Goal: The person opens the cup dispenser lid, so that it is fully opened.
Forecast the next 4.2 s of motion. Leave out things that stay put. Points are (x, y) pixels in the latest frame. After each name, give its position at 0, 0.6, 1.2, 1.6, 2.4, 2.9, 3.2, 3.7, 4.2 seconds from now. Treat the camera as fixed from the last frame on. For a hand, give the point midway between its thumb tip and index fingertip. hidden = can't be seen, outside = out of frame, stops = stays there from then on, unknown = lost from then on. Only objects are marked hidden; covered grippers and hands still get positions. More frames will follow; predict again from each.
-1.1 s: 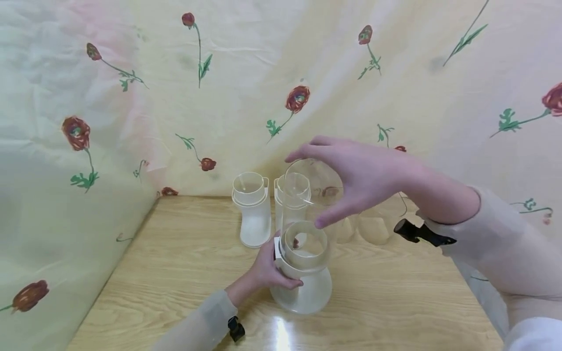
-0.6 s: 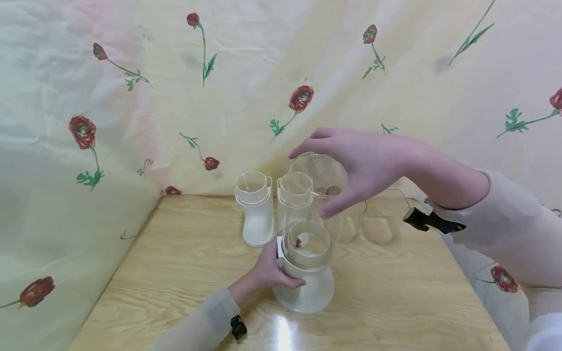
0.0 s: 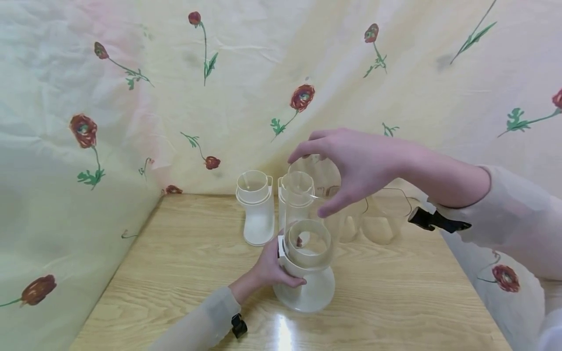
clear cylindrical dispenser lid: (312, 208) (310, 206) (310, 202) (310, 204) (366, 178) (390, 182) (394, 186) (400, 196) (402, 206)
white round-footed dispenser base: (306, 268) (307, 268) (307, 267) (306, 267) (302, 268) (297, 273) (295, 274) (272, 277) (260, 277)
left hand: (310, 256) (311, 257) (310, 258) (311, 259) (299, 251) (295, 263) (290, 264) (268, 256) (262, 253)
right hand: (314, 188) (313, 190) (312, 183) (313, 189) (361, 160) (397, 158) (401, 163) (406, 175) (409, 183)

